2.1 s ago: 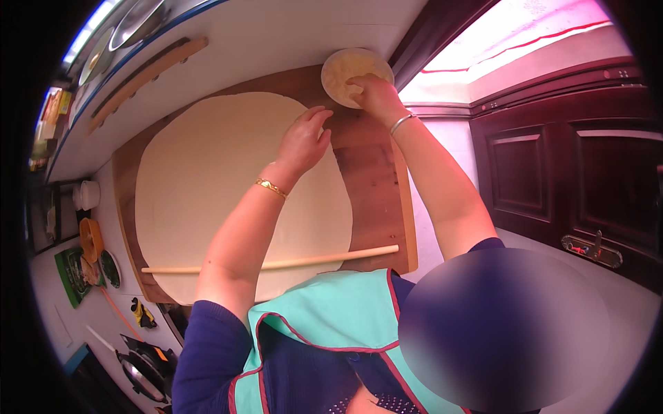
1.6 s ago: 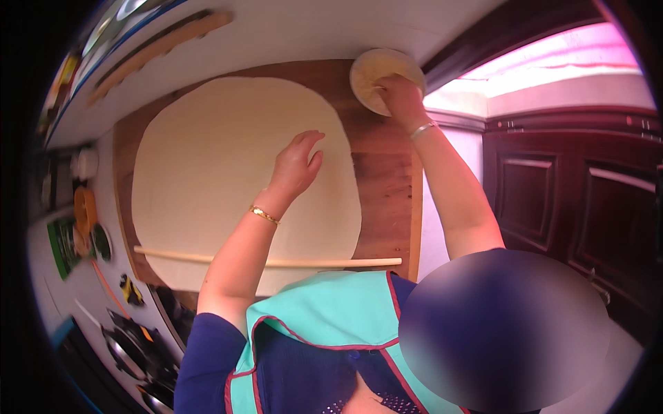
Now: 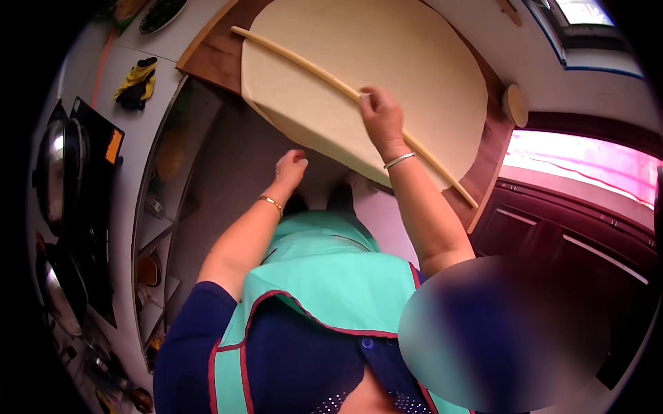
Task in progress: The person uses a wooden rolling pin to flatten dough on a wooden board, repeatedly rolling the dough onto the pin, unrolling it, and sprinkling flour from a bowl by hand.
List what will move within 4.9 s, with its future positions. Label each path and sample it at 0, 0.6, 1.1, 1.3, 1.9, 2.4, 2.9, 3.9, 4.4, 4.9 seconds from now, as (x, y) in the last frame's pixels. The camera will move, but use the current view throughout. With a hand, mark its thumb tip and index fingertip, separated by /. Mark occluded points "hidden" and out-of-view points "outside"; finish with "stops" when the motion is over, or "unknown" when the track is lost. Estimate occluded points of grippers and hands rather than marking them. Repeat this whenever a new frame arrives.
long wooden rolling pin: (367, 102) (367, 102) (367, 102) (367, 102) (367, 102) (365, 123) (351, 136) (334, 169) (336, 162) (331, 152)
large pale dough sheet: (368, 83) (368, 83) (368, 83) (368, 83) (389, 79) (381, 81) (377, 81) (364, 102) stops
left hand: (308, 160)/(306, 150) (330, 159)/(329, 149) (334, 140)/(340, 135) (308, 150)/(306, 148) (308, 112)/(313, 118) (349, 101)/(361, 85) (326, 114)/(337, 113) (315, 163)/(320, 151) (318, 159)/(323, 149) (279, 131)/(287, 121)
right hand: (360, 107)/(357, 101) (353, 133)/(347, 123) (350, 151)/(349, 144) (333, 165)/(329, 163) (382, 162)/(372, 158) (383, 127)/(392, 113) (374, 150)/(373, 141) (353, 174)/(352, 169) (352, 174)/(354, 168) (354, 169)/(357, 161)

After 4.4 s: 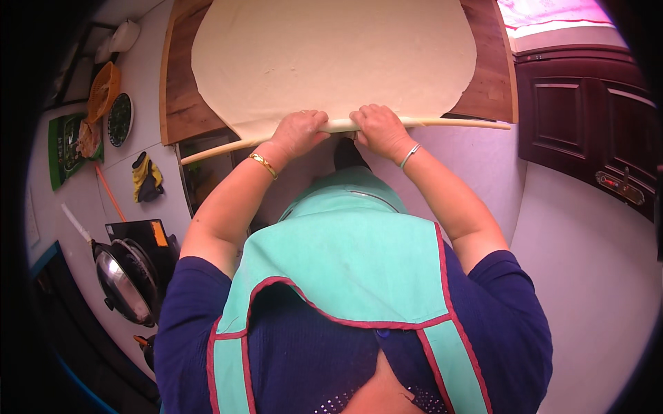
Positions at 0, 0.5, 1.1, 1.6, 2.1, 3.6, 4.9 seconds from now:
long wooden rolling pin: (345, 125) (334, 120) (339, 108) (333, 111) (328, 121) (341, 57) (337, 27)
large pale dough sheet: (335, 57) (330, 56) (329, 47) (326, 51) (326, 57) (336, 8) outside
left hand: (324, 135)/(321, 125) (276, 135)/(276, 124) (283, 122)/(283, 106) (303, 122)/(306, 108) (260, 137)/(259, 129) (314, 50)/(311, 31) (251, 18)/(246, 8)
right hand: (362, 128)/(359, 122) (360, 123)/(357, 114) (360, 107)/(359, 105) (359, 125)/(354, 102) (364, 120)/(353, 113) (326, 56)/(325, 36) (411, 12)/(418, 6)

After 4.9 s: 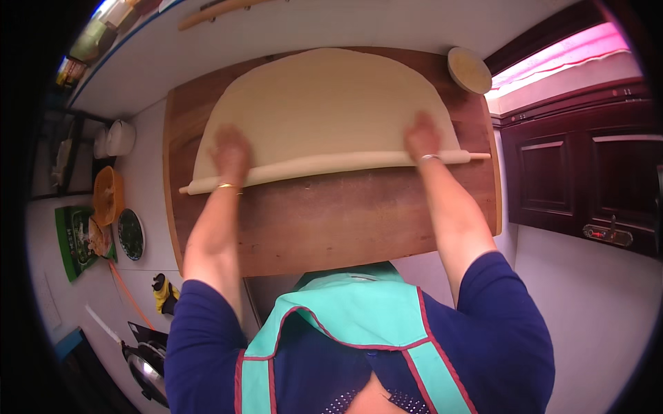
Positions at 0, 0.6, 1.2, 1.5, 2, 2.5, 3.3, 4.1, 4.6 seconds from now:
long wooden rolling pin: (334, 162) (332, 186) (334, 164) (330, 130) (329, 91) (342, 204) (341, 166) (338, 104) (344, 108)
large pale dough sheet: (327, 114) (325, 127) (330, 118) (328, 98) (326, 79) (343, 185) (341, 166) (338, 104) (344, 108)
left hand: (249, 149)/(243, 134) (232, 170)/(226, 152) (245, 156)/(238, 141) (261, 113)/(256, 99) (308, 86)/(303, 77) (324, 201)/(320, 194) (324, 165)/(323, 150) (294, 81)/(291, 75) (286, 97)/(282, 104)
right hand: (404, 136)/(410, 125) (422, 157)/(430, 137) (398, 145)/(404, 127) (381, 105)/(382, 96) (330, 93)/(335, 72) (355, 215)/(352, 193) (337, 163)/(341, 154) (356, 81)/(360, 80) (369, 94)/(374, 105)

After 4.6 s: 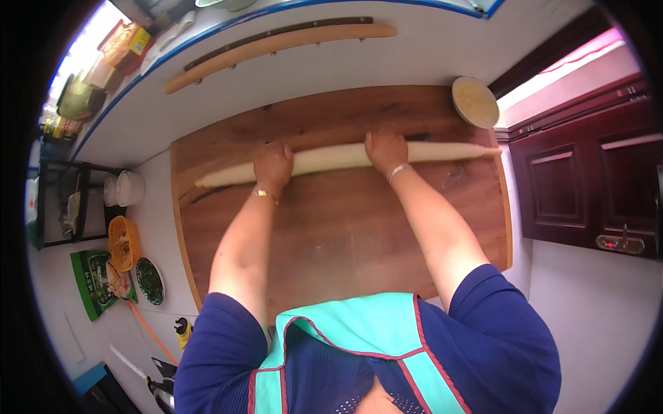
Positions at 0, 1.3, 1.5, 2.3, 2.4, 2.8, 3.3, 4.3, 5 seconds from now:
long wooden rolling pin: (344, 156) (357, 204) (350, 197) (341, 142) (344, 145) (350, 202) (362, 259) (355, 188) (346, 170)
large pale dough sheet: (344, 156) (355, 204) (349, 197) (341, 141) (344, 143) (350, 200) (360, 259) (353, 188) (344, 170)
left hand: (285, 150)/(282, 156) (278, 201)/(274, 187) (255, 202)/(252, 191) (256, 142)/(254, 144) (253, 142)/(250, 144) (258, 200)/(257, 204) (314, 257)/(310, 243) (267, 185)/(260, 172) (246, 166)/(244, 172)
right hand: (368, 139)/(374, 148) (390, 190)/(388, 179) (408, 189)/(407, 180) (398, 122)/(402, 128) (405, 127)/(408, 131) (415, 184)/(417, 188) (376, 253)/(379, 241) (409, 177)/(409, 168) (418, 150)/(421, 158)

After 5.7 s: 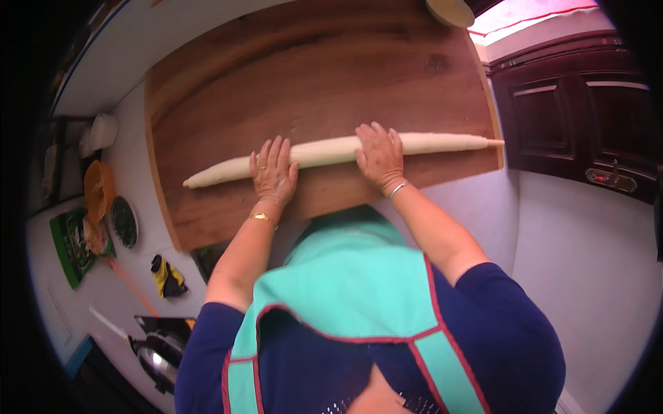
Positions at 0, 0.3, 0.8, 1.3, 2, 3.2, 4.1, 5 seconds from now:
long wooden rolling pin: (342, 149) (340, 112) (335, 84) (333, 55) (346, 174) (336, 76) (335, 31) (352, 86)
large pale dough sheet: (340, 149) (336, 116) (333, 98) (332, 74) (343, 174) (336, 94) (333, 48) (346, 87)
left hand: (294, 156)/(286, 135) (272, 106)/(266, 90) (231, 94)/(225, 83) (220, 70)/(217, 69) (231, 167)/(229, 169) (218, 82)/(213, 77) (243, 33)/(239, 42) (277, 104)/(278, 80)
right hand: (360, 144)/(361, 127) (365, 98)/(365, 86) (408, 74)/(408, 65) (416, 46)/(414, 46) (432, 143)/(433, 148) (424, 62)/(422, 56) (399, 30)/(402, 34) (393, 94)/(391, 72)

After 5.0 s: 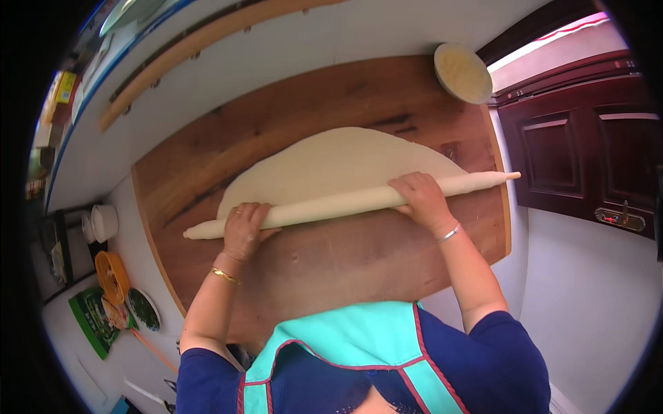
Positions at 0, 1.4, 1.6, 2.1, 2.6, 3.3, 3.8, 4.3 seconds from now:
long wooden rolling pin: (350, 203) (331, 290) (339, 286) (380, 137) (308, 248) (283, 294) (381, 255) (383, 262)
large pale dough sheet: (345, 178) (336, 192) (336, 185) (349, 156) (341, 178) (335, 186) (335, 186) (340, 190)
left hand: (273, 224)/(269, 199) (296, 282)/(302, 271) (293, 274)/(304, 263) (322, 145)/(331, 131) (299, 218)/(302, 211) (283, 297)/(272, 281) (363, 263)/(369, 252) (358, 295)/(361, 290)
right hand: (396, 204)/(393, 181) (391, 307)/(389, 296) (397, 304)/(395, 293) (451, 166)/(444, 147) (386, 286)/(378, 272) (355, 314)/(346, 307) (448, 247)/(442, 241) (399, 278)/(395, 270)

